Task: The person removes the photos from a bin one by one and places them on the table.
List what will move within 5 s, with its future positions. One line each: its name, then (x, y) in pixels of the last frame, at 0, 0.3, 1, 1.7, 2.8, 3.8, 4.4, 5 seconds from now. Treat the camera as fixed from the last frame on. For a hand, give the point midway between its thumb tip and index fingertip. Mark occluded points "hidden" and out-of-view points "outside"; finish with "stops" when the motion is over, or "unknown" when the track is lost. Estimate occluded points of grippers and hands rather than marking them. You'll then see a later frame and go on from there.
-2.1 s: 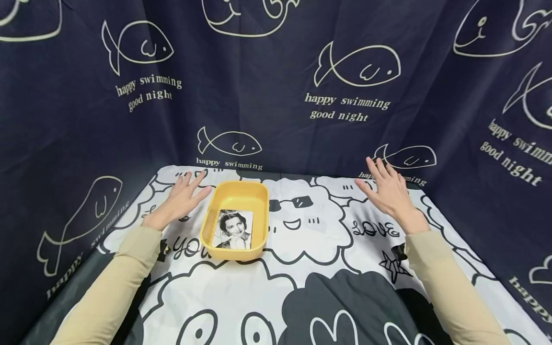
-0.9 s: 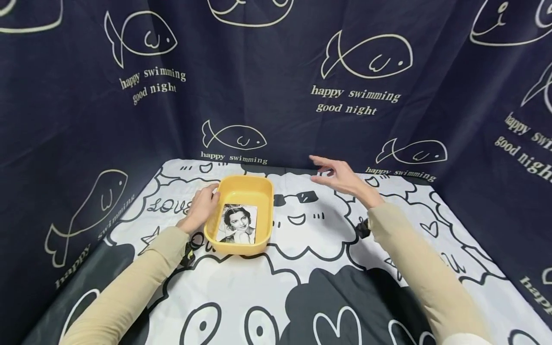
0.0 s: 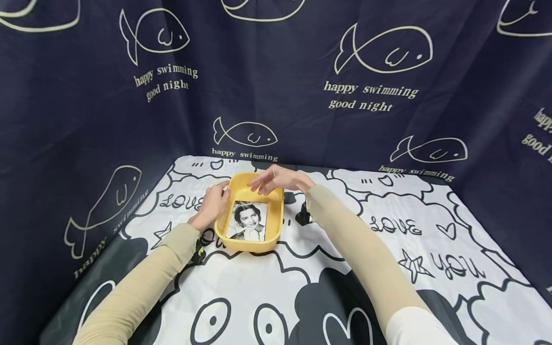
black-and-white close-up portrait photo of a woman: (247, 221) (247, 221) (247, 221) (248, 221) (248, 220) (252, 208) (284, 181) (318, 193)
right hand: (261, 189) (258, 194) (260, 200) (262, 205) (261, 205) (262, 187) (298, 163) (329, 174)

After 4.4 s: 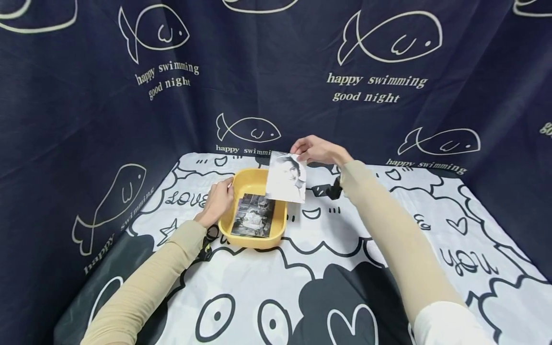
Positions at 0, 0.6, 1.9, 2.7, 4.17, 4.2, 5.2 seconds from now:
black-and-white close-up portrait photo of a woman: (286, 177) (322, 189) (320, 194) stops
right hand: (301, 159) (334, 170) (328, 179) (308, 166) (265, 193) (265, 193) (270, 202)

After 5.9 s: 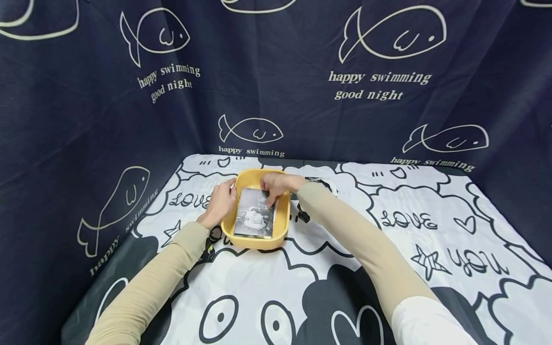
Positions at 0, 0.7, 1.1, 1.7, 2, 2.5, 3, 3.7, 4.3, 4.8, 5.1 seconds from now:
dark photo of a figure in a white dress: (254, 213) (254, 208) (259, 195) (309, 178) (336, 182) (359, 194) stops
right hand: (271, 200) (266, 189) (274, 176) (324, 160) (350, 165) (370, 174) (370, 179) (369, 180) (362, 175) (338, 167) (325, 168)

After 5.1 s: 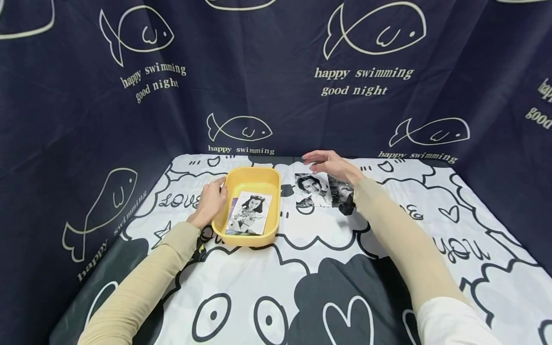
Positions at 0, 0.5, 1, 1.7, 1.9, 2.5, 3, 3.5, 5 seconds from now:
white photo of a long-haired woman: (250, 213) (250, 213) (250, 213) (250, 213) (250, 213) (248, 214) (247, 213) (245, 212) (251, 197)
right hand: (313, 164) (287, 167) (264, 176) (261, 189) (262, 192) (266, 202) (264, 202) (261, 200) (259, 178)

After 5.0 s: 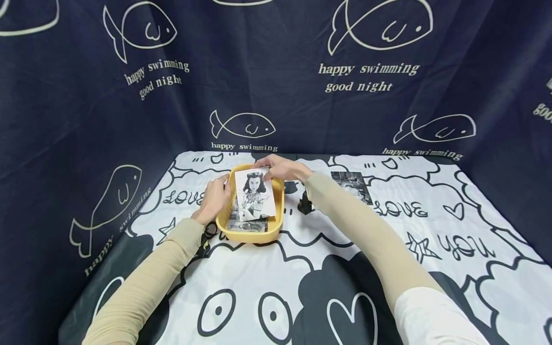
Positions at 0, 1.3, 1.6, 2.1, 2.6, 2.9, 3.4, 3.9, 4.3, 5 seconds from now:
white photo of a long-haired woman: (254, 195) (370, 175) (389, 179) (391, 189) (388, 188) stops
right hand: (263, 175) (382, 158) (401, 163) (401, 173) (397, 173) (396, 174) (391, 171) (365, 157) (341, 154) (295, 162)

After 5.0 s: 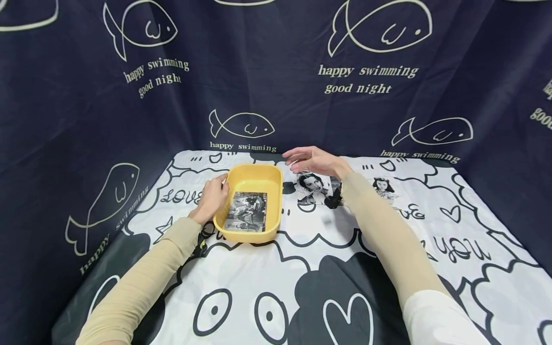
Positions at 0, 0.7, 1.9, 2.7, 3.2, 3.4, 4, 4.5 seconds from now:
right hand: (294, 162) (262, 174) (258, 190) (264, 195) (265, 197) (265, 198) (263, 196) (259, 191)

